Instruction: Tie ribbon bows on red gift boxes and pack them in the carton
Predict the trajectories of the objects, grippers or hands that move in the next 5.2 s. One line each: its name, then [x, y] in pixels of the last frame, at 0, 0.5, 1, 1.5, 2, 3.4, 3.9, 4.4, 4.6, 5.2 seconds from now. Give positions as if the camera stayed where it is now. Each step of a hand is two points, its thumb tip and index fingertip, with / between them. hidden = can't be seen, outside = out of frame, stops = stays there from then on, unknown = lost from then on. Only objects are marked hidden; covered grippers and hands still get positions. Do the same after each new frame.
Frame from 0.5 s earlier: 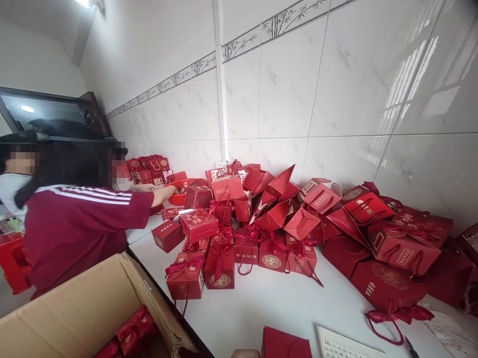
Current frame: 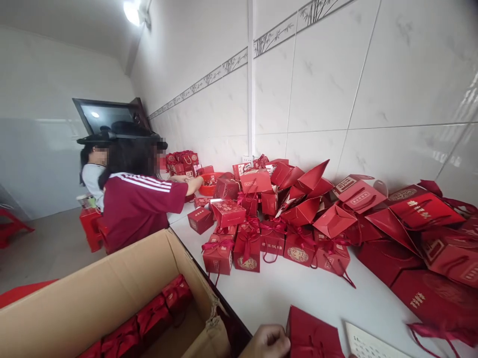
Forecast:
red gift box with ribbon: [314, 338] [305, 320] [315, 338] [316, 337] [316, 336] [315, 338] [317, 338] [318, 338] [323, 344] [324, 347]

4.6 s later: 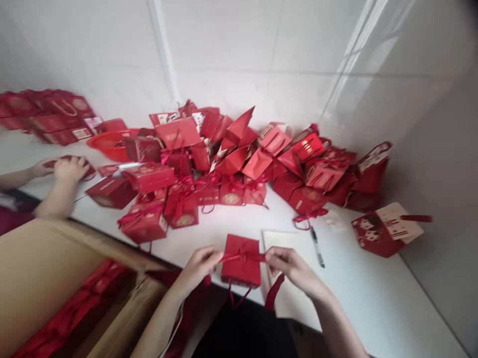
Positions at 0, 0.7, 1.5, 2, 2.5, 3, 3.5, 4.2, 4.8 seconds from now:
red gift box with ribbon: [242, 260] [240, 262] [242, 262] [255, 266] [267, 269] [279, 272] [279, 269] [275, 269] [280, 285]
left hand: [223, 251]/[211, 266] [229, 257]/[215, 271] [228, 255]/[229, 258] unknown
right hand: [261, 255]/[267, 267] [247, 253]/[237, 252] [245, 250]/[234, 251] unknown

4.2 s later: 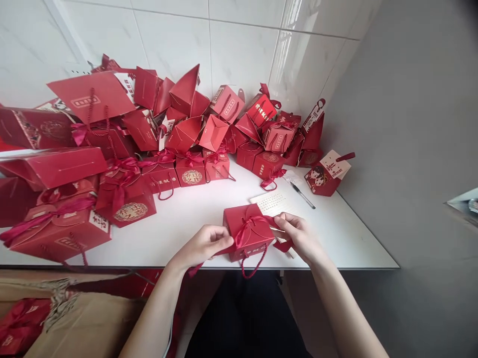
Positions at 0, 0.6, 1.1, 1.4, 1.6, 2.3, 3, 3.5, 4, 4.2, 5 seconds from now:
red gift box with ribbon: [248, 231] [255, 244] [257, 246] [258, 245] [259, 245] [256, 245] [254, 241] [252, 239] [256, 245] stops
right hand: [275, 218]/[283, 230] [284, 231]/[290, 242] [285, 232]/[280, 236] [283, 233]/[284, 245] [280, 234]/[284, 246] [274, 236]/[273, 252] unknown

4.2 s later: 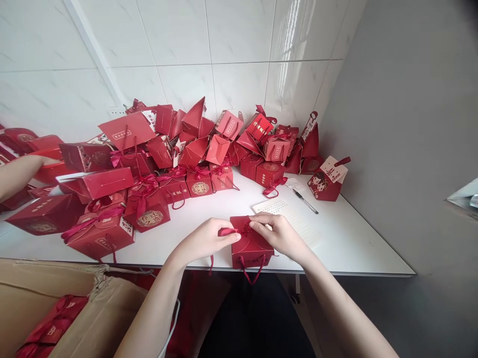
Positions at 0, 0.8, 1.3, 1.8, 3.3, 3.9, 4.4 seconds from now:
left hand: [239, 235]/[223, 243] [234, 229]/[236, 233] [229, 236]/[240, 232] [242, 222]/[245, 229] [248, 230]/[250, 229] [248, 223]/[253, 232] [247, 220]/[245, 239]
right hand: [250, 222]/[246, 234] [247, 225]/[248, 218] [247, 224]/[244, 225] [248, 226]/[244, 228] [250, 225]/[252, 226] [254, 224]/[252, 226] [260, 233]/[258, 234]

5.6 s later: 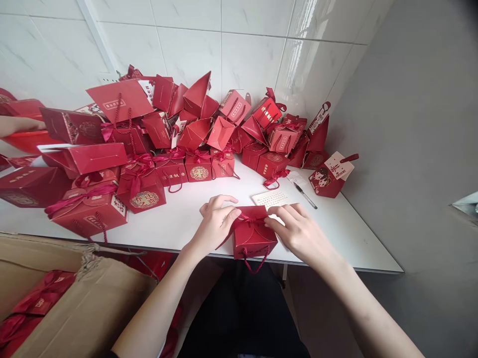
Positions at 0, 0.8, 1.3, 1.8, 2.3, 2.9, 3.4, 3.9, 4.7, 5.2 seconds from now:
left hand: [237, 209]/[237, 224] [246, 221]/[248, 226] [251, 218]/[250, 217] [249, 221]/[258, 217] [250, 221]/[262, 214] [251, 221]/[256, 216] [250, 221]/[256, 205] [247, 219]/[238, 225] [240, 216]/[228, 229] [248, 230]/[237, 230]
right hand: [277, 218]/[268, 224] [265, 216]/[270, 231] [271, 202]/[268, 214] [260, 198]/[263, 195] [270, 221]/[273, 227] [260, 227]/[266, 232] [268, 215]/[274, 216] [262, 217]/[279, 236] [271, 218]/[283, 235] [290, 210]/[279, 215]

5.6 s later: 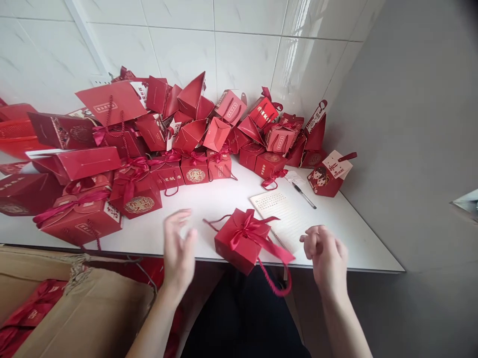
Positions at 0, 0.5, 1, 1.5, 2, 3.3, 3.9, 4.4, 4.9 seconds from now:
left hand: [189, 225]/[186, 214] [228, 231]/[230, 229] [235, 225]/[230, 236] [235, 220]/[228, 231] [230, 220]/[228, 221] [230, 226]/[234, 227] [225, 226]/[222, 230] [242, 228]/[242, 230] [244, 227]/[242, 230]
right hand: [320, 227]/[308, 247] [272, 261]/[278, 237] [243, 267]/[238, 251] [241, 260]/[234, 247] [240, 258]/[234, 245] [243, 259]/[234, 245] [245, 263]/[236, 245] [254, 263]/[246, 262] [247, 259]/[244, 259]

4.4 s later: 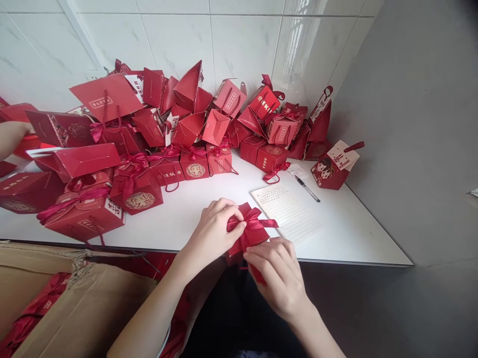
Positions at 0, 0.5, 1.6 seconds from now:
left hand: [241, 222]/[242, 224] [244, 221]/[241, 224] [226, 215]/[219, 227]
right hand: [254, 257]/[245, 256] [245, 254]/[243, 253] [270, 205]/[273, 227]

